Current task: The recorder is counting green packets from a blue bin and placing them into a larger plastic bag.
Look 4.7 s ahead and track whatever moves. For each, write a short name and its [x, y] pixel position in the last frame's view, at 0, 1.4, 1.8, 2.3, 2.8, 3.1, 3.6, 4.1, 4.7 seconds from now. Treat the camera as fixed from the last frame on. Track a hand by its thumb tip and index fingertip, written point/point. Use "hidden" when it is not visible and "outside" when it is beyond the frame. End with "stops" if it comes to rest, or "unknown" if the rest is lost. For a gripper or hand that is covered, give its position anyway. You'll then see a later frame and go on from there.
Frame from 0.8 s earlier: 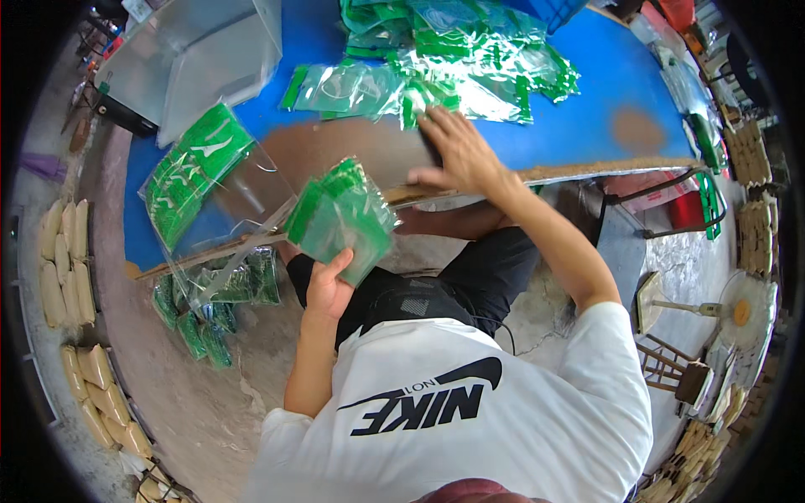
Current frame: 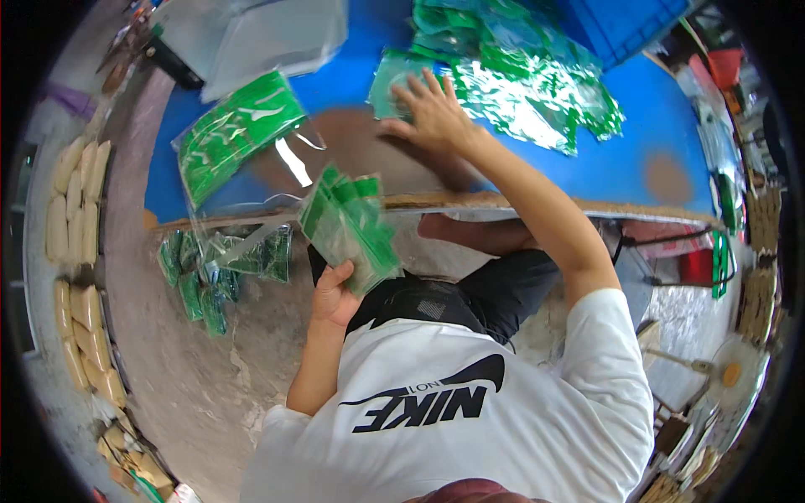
fanned stack of green packets: [350, 229] [359, 214] [378, 209] [375, 209] [385, 207] [387, 216] [386, 210] [379, 209] [367, 215]
clear packet with green header: [398, 86] [442, 122] [417, 179] hidden hidden hidden hidden hidden hidden
clear packet with green header: [421, 88] [466, 126] [452, 131] [431, 146] [447, 166] hidden hidden hidden hidden
shiny green and clear packet: [535, 121] [535, 121] [535, 121] [535, 121] [535, 121] [521, 113] [519, 126] hidden hidden
loose heap of green packets: [509, 53] [509, 53] [509, 53] [509, 53] [509, 53] [509, 53] [509, 53] [527, 49] [517, 66]
left hand: [349, 262]/[352, 232] [368, 248]/[373, 220] [384, 236]/[390, 213] [377, 239]/[386, 214] [382, 245]/[387, 217] [377, 254]/[387, 226] [376, 246]/[390, 224] [369, 251]/[379, 222] [366, 256]/[370, 224]
right hand: [391, 125]/[400, 89] [419, 142]/[439, 114] [460, 190]/[445, 163] [451, 208]/[442, 178] [455, 215]/[462, 192] [498, 141]/[521, 116] [502, 158]/[503, 139] [502, 51]/[526, 23] [494, 102]/[510, 78]

